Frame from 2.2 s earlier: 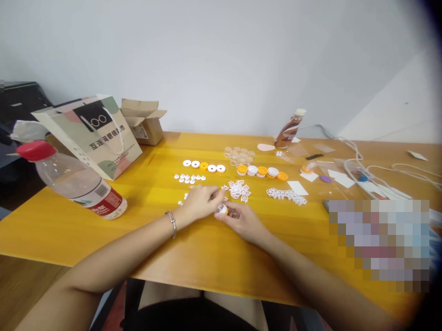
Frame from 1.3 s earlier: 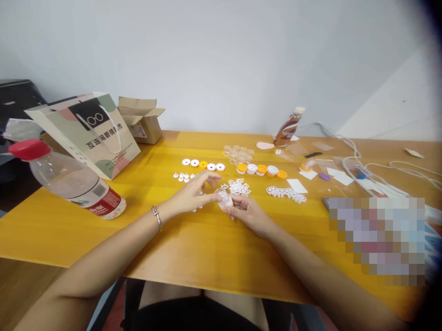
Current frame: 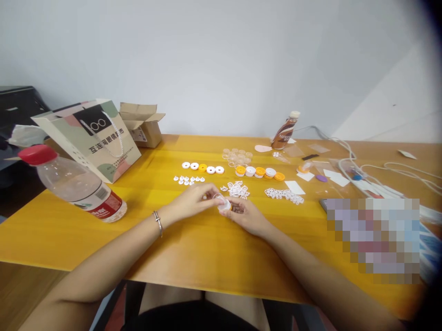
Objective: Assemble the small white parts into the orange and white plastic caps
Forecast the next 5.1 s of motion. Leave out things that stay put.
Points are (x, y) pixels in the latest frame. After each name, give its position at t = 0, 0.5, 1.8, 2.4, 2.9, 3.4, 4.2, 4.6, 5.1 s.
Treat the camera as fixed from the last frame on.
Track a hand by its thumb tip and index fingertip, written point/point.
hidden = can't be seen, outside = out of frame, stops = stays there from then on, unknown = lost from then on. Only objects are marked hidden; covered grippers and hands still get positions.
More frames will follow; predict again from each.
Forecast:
assembled white and orange cap: (224, 206) (226, 206) hidden (309, 176) stops
small white disc part: (175, 178) (175, 178) (175, 178) (175, 178) (175, 179) (190, 192) (220, 217) stops
white round cap with hole: (186, 165) (186, 165) (186, 165) (186, 165) (186, 165) (186, 165) (186, 165) (186, 165) (219, 210)
left hand: (220, 202)/(223, 194) (223, 206)/(223, 203) (240, 256)/(243, 220) (226, 218)/(233, 206) (175, 179)/(177, 176) (214, 207)/(217, 207) (185, 171)/(188, 167) (187, 169)/(185, 168) (219, 219)/(223, 206)

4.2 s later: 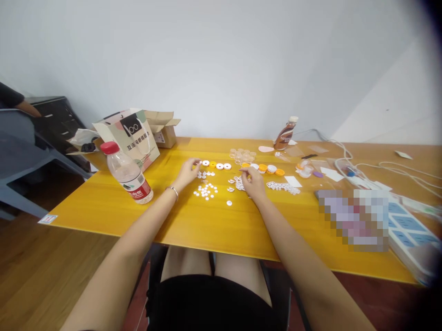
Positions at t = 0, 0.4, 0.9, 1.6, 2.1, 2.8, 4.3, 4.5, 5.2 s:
white round cap with hole: (199, 163) (199, 162) (229, 195) (229, 198) (228, 198) (229, 198) (227, 196) stops
left hand: (200, 165)/(202, 163) (201, 165)/(199, 164) (230, 200)/(233, 191) (226, 198)/(229, 189) (202, 180)/(203, 181) (202, 178)/(200, 181) (224, 196)/(225, 196) stops
right hand: (245, 172)/(239, 170) (246, 173)/(241, 171) (245, 174)/(240, 172) (244, 175)/(240, 173) (243, 176)/(239, 175) (231, 200)/(230, 195) (225, 199)/(225, 193) stops

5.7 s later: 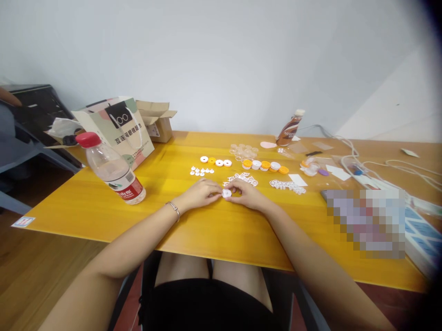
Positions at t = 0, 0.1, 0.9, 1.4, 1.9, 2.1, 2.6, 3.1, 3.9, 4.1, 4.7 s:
white round cap with hole: (227, 193) (226, 192) (227, 193) (227, 193) (226, 193) (226, 193) (227, 193) (227, 194) (226, 183) stops
left hand: (221, 195)/(225, 195) (220, 195)/(224, 195) (221, 196)/(229, 194) (221, 197)/(228, 195) (222, 198)/(227, 195) (223, 198)/(226, 195) (224, 198)/(222, 199) (227, 193)/(226, 194) (211, 180)/(214, 180) (210, 185)/(213, 184) (208, 183)/(210, 185)
right hand: (228, 197)/(225, 190) (228, 197)/(225, 190) (228, 196)/(226, 192) (227, 195)/(227, 194) (226, 197)/(224, 196) (225, 199)/(224, 196) (228, 198)/(227, 198) (228, 198)/(226, 198) (226, 185)/(227, 182) (226, 188)/(225, 182) (225, 189)/(225, 183)

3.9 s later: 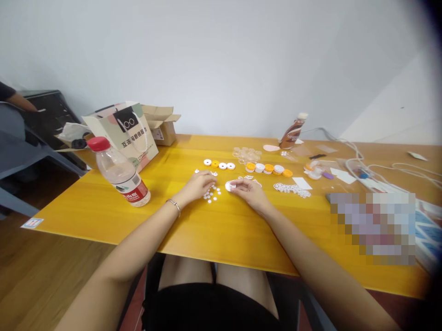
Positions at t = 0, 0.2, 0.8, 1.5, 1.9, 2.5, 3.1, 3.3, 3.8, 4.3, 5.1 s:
left hand: (215, 183)/(218, 183) (214, 188)/(217, 187) (212, 187)/(214, 188) (216, 184)/(217, 186) (222, 186)/(225, 185) (226, 187)/(226, 187) stops

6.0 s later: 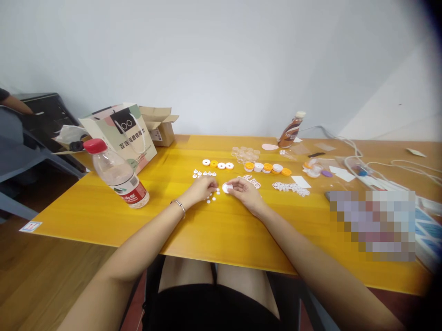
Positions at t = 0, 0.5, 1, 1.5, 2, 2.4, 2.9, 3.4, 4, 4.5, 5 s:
left hand: (214, 189)/(217, 189) (215, 190)/(216, 191) (221, 187)/(224, 188) (223, 186)/(224, 187) (225, 187)/(225, 188) (224, 187)/(222, 188) (224, 187)/(221, 187) (224, 187)/(219, 184) (225, 188)/(223, 186) (224, 184)/(223, 184) (236, 169)/(236, 169)

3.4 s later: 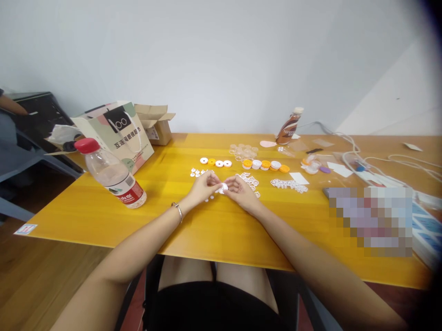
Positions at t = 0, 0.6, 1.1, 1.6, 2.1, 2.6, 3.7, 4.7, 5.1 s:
orange round cap: (247, 164) (247, 164) (247, 164) (247, 164) (250, 163) (213, 170) (222, 180) (222, 182) (221, 185)
left hand: (222, 185)/(217, 182) (223, 186)/(221, 184) (222, 182)/(221, 182) (234, 166)/(234, 167) (246, 163)/(248, 165) (211, 172)/(211, 169) (225, 185)/(224, 178) (225, 187)/(223, 184) (225, 188)/(223, 183)

